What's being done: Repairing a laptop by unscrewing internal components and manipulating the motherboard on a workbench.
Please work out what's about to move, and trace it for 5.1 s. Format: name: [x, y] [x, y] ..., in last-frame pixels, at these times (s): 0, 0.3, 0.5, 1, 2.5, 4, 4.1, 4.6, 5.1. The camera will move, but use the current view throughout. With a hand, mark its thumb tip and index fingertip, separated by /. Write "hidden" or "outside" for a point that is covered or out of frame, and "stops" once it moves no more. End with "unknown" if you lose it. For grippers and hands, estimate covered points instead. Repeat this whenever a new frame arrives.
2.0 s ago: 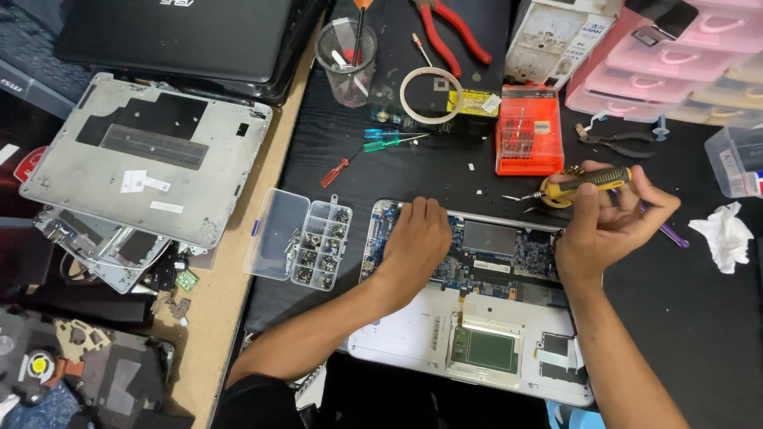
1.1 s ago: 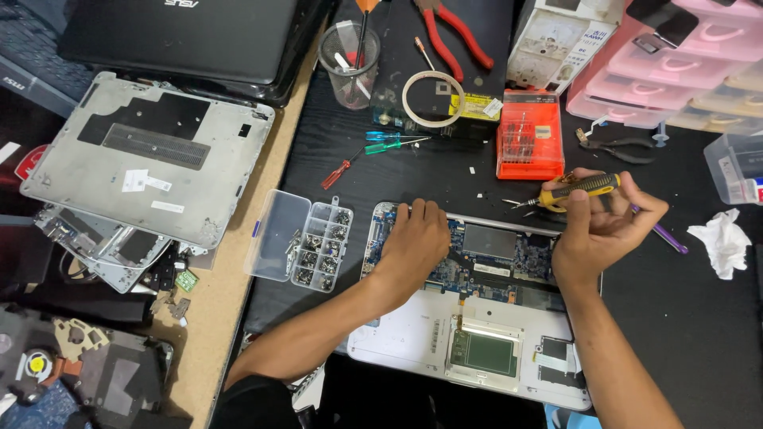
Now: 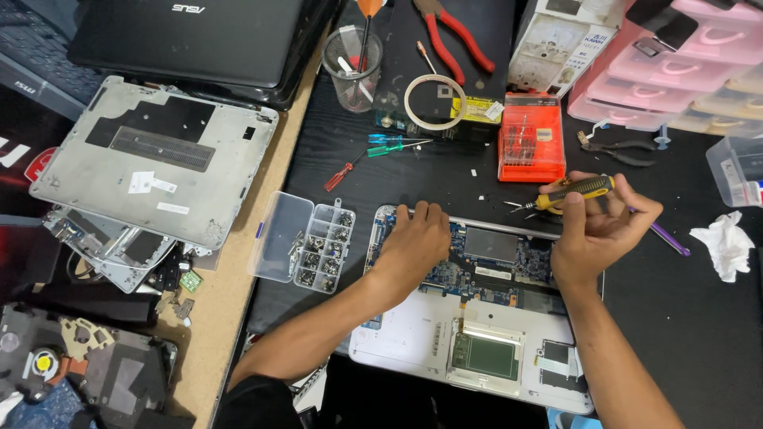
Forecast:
left hand: [444, 249]/[429, 229] [444, 253]/[432, 226] [444, 252]/[432, 229] [444, 254]/[431, 229] [431, 230]/[434, 234] [425, 229]/[429, 232] stops

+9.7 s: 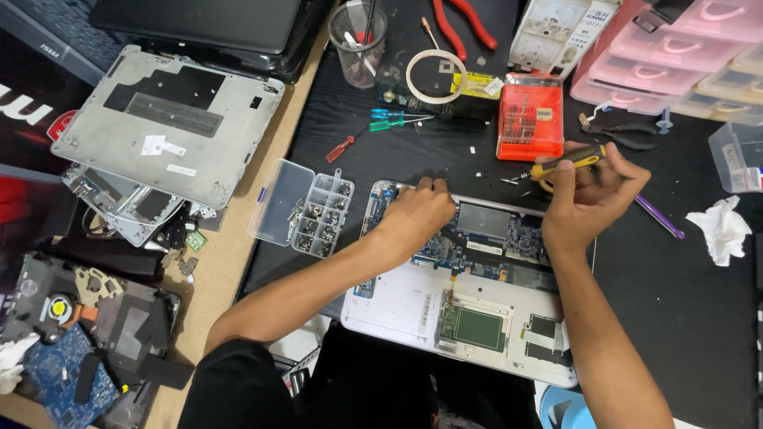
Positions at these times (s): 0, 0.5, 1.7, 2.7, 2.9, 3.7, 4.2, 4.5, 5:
yellow and black screwdriver: [561, 162] [525, 170] [445, 189] [439, 175] [436, 179] [440, 171] [465, 166] [480, 162] [481, 161]
left hand: [417, 207]/[427, 207] [398, 219]/[426, 211] [408, 232]/[428, 217] [407, 232]/[428, 216] [408, 232]/[428, 215] [410, 231]/[429, 211] [425, 210]/[426, 211] [431, 208]/[433, 207] [434, 203]/[429, 200]
right hand: [571, 162]/[607, 158] [526, 168]/[563, 156] [439, 197]/[454, 173] [448, 156]/[440, 148] [447, 153]/[442, 148] [447, 152]/[448, 144] [493, 139]/[467, 138] [510, 135]/[484, 131] [512, 135]/[486, 130]

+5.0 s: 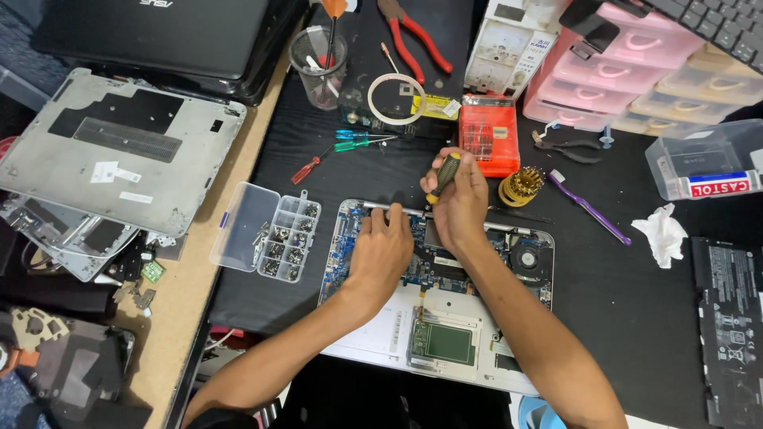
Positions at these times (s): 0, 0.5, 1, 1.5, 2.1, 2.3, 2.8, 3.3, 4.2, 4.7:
yellow and black screwdriver: [442, 180] [441, 183] [429, 187] [410, 198] stops
left hand: [400, 222]/[395, 219] [396, 221]/[387, 218] [375, 246]/[363, 246] stops
right hand: [469, 155]/[446, 151] [467, 156]/[444, 151] [458, 160]/[430, 155] [430, 171]/[412, 167] stops

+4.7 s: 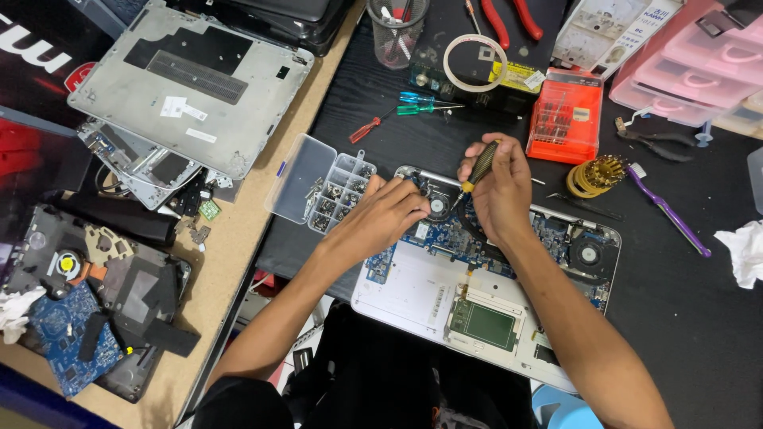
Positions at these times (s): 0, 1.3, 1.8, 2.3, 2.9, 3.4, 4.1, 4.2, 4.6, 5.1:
yellow and black screwdriver: [478, 169] [479, 169] [467, 179] [448, 194] [456, 189] [466, 183] [470, 183] [471, 184] [467, 183] [463, 183]
left hand: [427, 214]/[422, 212] [427, 218]/[420, 218] [419, 225]/[423, 225] [404, 230]/[423, 221] [417, 228]/[424, 215] [434, 220]/[433, 218] [431, 212]/[431, 209] [430, 210]/[429, 209] [427, 206]/[422, 214] [420, 205]/[416, 209]
right hand: [507, 144]/[488, 136] [509, 143]/[489, 137] [496, 158]/[479, 149] [460, 184]/[450, 170] [483, 176]/[465, 163] [504, 167]/[485, 153] [511, 169]/[492, 156] [511, 169]/[493, 156] [506, 166]/[491, 154] [502, 165]/[492, 152]

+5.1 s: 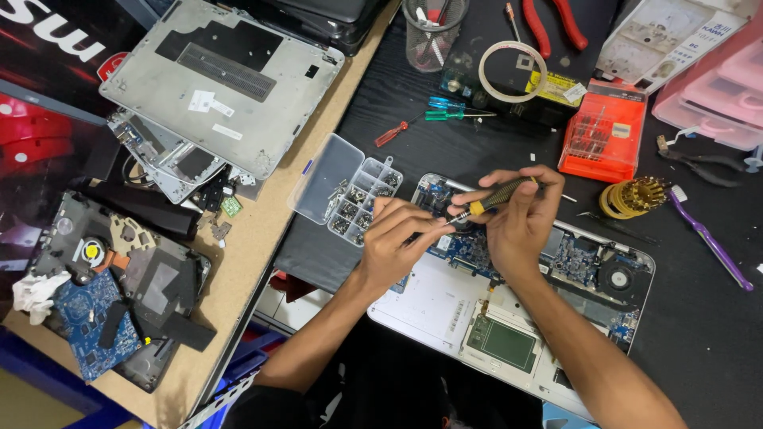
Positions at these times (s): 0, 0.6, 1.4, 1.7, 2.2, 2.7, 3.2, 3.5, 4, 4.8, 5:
yellow and black screwdriver: [494, 198] [493, 199] [490, 197] [479, 211] [469, 216] [468, 216] [467, 216] [461, 217] [455, 214] stops
left hand: [449, 219]/[444, 224] [449, 219]/[446, 221] [451, 222]/[442, 199] [425, 211]/[434, 203] [427, 211]/[437, 206] [427, 211]/[438, 208] [427, 211]/[438, 208] [426, 212]/[437, 206] [455, 233]/[449, 200] [455, 223]/[463, 207] [461, 228]/[462, 210]
right hand: [538, 183]/[527, 168] [537, 183]/[524, 169] [537, 180]/[526, 166] [489, 208]/[497, 187] [469, 218]/[476, 196] [470, 220]/[477, 196] [467, 219]/[475, 197] [455, 221]/[457, 196] [447, 226]/[457, 204] [459, 218]/[457, 209] [459, 221]/[467, 211]

